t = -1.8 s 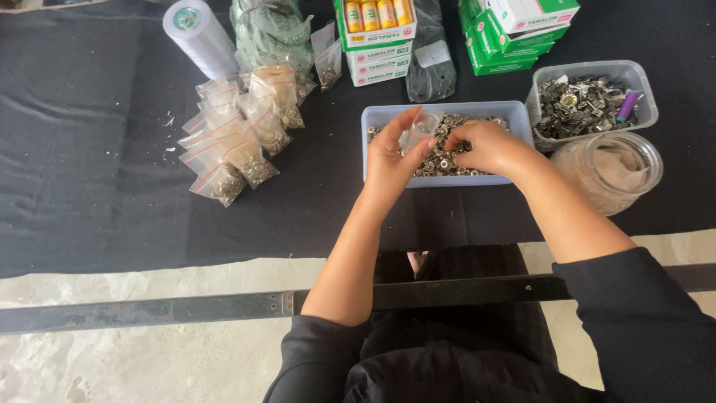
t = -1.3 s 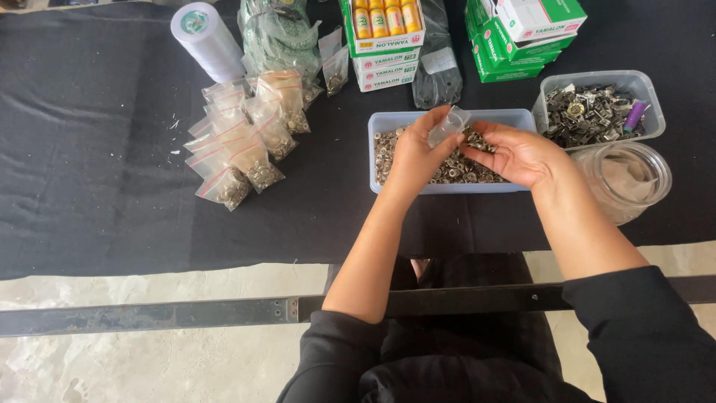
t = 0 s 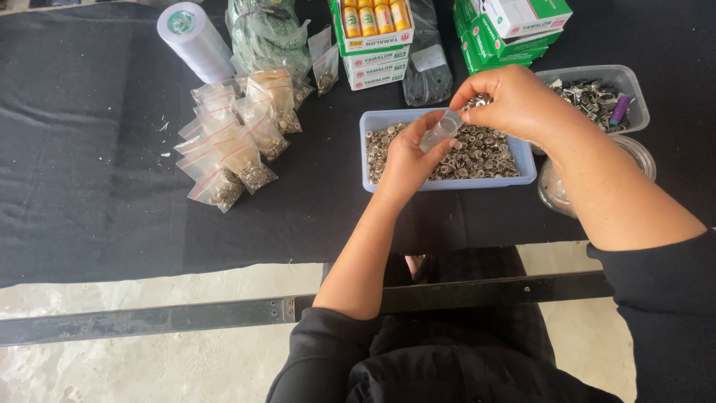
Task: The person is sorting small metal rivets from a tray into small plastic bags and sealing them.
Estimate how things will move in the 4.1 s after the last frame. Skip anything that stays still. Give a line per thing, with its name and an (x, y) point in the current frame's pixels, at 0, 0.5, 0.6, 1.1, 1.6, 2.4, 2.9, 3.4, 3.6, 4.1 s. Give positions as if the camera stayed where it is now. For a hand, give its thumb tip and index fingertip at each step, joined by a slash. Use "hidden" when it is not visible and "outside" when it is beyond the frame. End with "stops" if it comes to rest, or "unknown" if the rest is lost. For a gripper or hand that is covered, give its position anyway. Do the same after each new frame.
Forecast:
small clear zip bag: (441, 131) (440, 131) (440, 132) (440, 133) (438, 134) (423, 122) (424, 123) (426, 124) (426, 124) (419, 113)
handful of metal rivets: hidden hidden hidden hidden hidden hidden (452, 156) (463, 140) (477, 123) (482, 104)
left hand: (454, 142)/(444, 115) (453, 142)/(446, 116) (453, 141)/(445, 116) (453, 142)/(444, 117) (452, 142)/(443, 118) (442, 128)/(423, 106) (443, 130)/(424, 107) (444, 131)/(426, 107) (444, 130)/(427, 107) (430, 119)/(417, 97)
right hand: (464, 118)/(456, 111) (465, 120)/(454, 114) (465, 120)/(456, 116) (473, 120)/(449, 119) (462, 121)/(443, 121) (446, 175)/(440, 151) (449, 167)/(445, 162) (464, 135)/(464, 127) (482, 114)/(479, 110) (481, 93)/(484, 86)

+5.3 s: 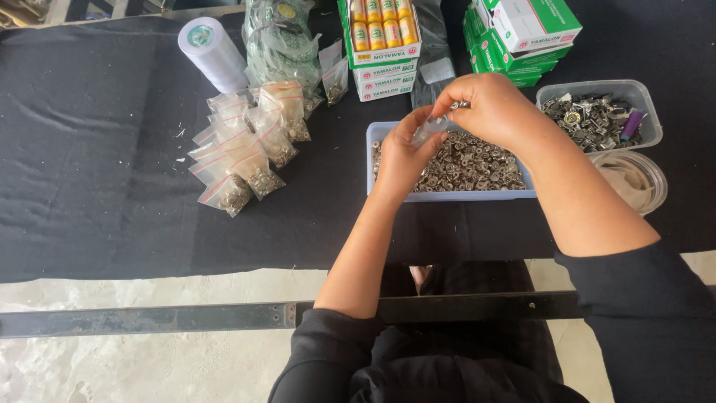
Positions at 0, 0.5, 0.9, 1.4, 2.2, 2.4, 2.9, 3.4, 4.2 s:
small clear zip bag: (428, 131) (429, 130) (429, 131) (429, 131) (414, 130) (412, 133) (422, 142) (425, 145) (430, 144)
handful of metal rivets: hidden hidden hidden hidden hidden hidden (461, 162) (469, 150) (458, 122)
left hand: (445, 135)/(434, 110) (444, 136)/(433, 111) (444, 137)/(432, 111) (443, 137)/(431, 116) (407, 119)/(409, 99) (404, 124)/(406, 106) (428, 137)/(422, 118) (433, 145)/(426, 125) (441, 154)/(437, 130)
right hand: (450, 116)/(436, 118) (450, 116)/(436, 115) (450, 112)/(432, 111) (453, 113)/(420, 115) (443, 180)/(442, 168) (450, 182)/(450, 171) (460, 163)/(457, 155) (468, 154)/(465, 143) (453, 128)/(440, 124)

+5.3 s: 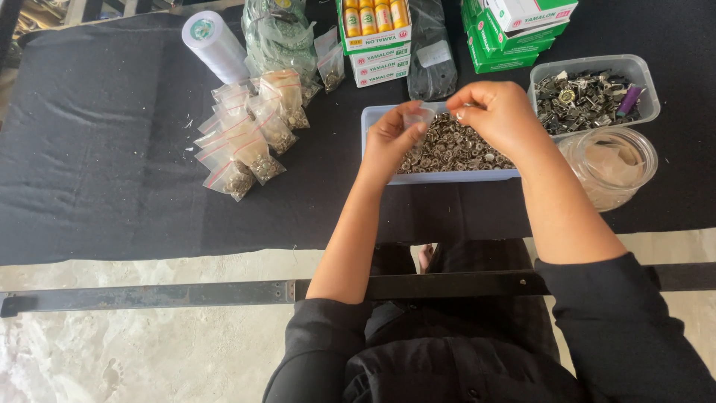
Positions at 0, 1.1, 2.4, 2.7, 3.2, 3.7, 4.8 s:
small clear zip bag: (420, 123) (404, 162) (318, 174) (318, 174) (318, 177) (320, 177) (425, 217)
left hand: (428, 129)/(421, 107) (409, 157)/(419, 163) (370, 174)/(364, 150) (371, 184)/(364, 158) (324, 204)/(330, 180) (325, 207)/(328, 183) (423, 214)/(426, 203)
right hand: (460, 114)/(447, 108) (437, 182)/(440, 172) (507, 168)/(509, 144) (502, 172)/(501, 167) (510, 174)/(510, 163) (499, 178)/(492, 172) (434, 210)/(438, 211)

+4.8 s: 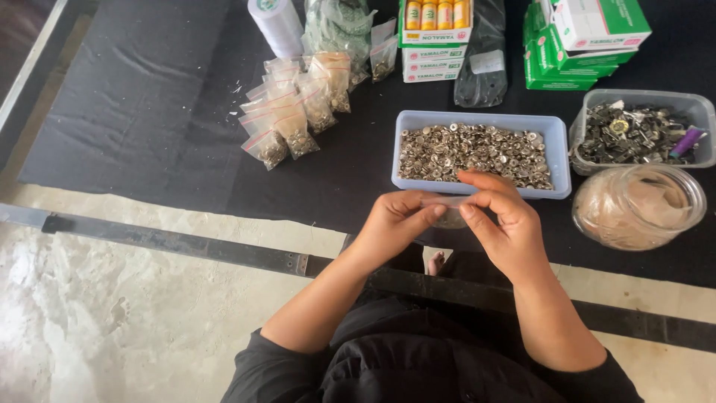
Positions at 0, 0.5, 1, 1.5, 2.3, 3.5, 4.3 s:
small clear zip bag: (450, 212) (343, 119) (339, 95) (334, 103) stops
small clear zip bag: hidden hidden hidden hidden hidden (644, 186) (533, 197)
small clear zip bag: hidden hidden hidden hidden hidden (667, 189) (550, 199)
left hand: (448, 208)/(453, 199) (338, 107)/(345, 111) (321, 84)/(320, 59) (414, 139)/(398, 93) (437, 208)/(447, 186) (558, 217)/(558, 171) (518, 179)/(527, 171)
right hand: (460, 206)/(463, 209) (497, 250)/(494, 240) (497, 256)/(492, 248) (490, 258)/(487, 250) (678, 209)/(676, 220) outside (551, 218)/(560, 207)

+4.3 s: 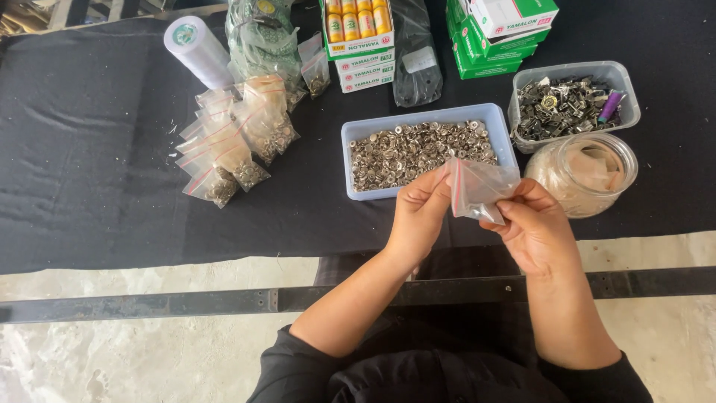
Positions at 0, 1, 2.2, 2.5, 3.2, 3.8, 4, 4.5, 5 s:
small clear zip bag: (479, 189) (397, 142) (419, 226) (412, 246) (411, 252) (371, 134) (386, 105) (394, 116) (399, 127)
small clear zip bag: (492, 190) (594, 168) (601, 163) stops
left hand: (459, 177)/(466, 167) (376, 135)/(390, 133) (428, 237)/(435, 221) (428, 268)/(440, 239) (425, 274)/(441, 255) (382, 139)/(377, 101) (396, 107)/(385, 74) (410, 127)/(393, 99) (417, 138)/(401, 109)
right hand: (502, 204)/(507, 193) (627, 175)/(606, 164) (436, 227)/(423, 220) (451, 249)/(423, 254) (414, 273)/(434, 279) (415, 161)/(410, 138) (399, 175)/(398, 148) (419, 171)/(410, 151) (438, 151)/(432, 138)

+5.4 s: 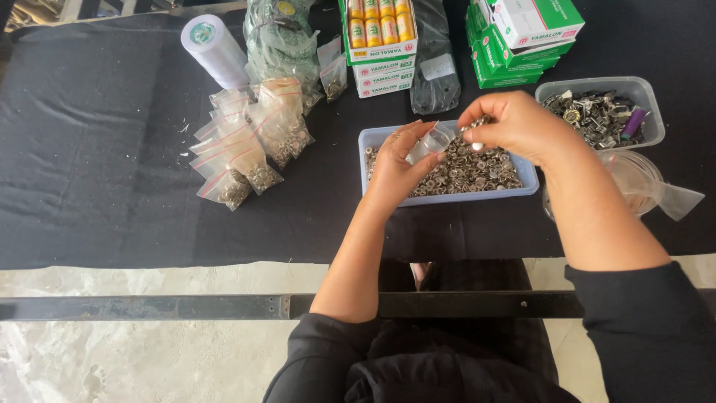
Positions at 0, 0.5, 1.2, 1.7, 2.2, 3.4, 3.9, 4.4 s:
handful of metal rivets: (475, 129) (465, 111) (470, 121) (467, 127) (468, 124) (460, 129) hidden hidden
right hand: (469, 142)/(461, 126) (448, 126)/(445, 115) (463, 126)/(459, 112) (461, 138)/(454, 121) (460, 136)/(450, 117) (460, 136)/(443, 126) (455, 129)/(436, 120) (456, 187)/(466, 164)

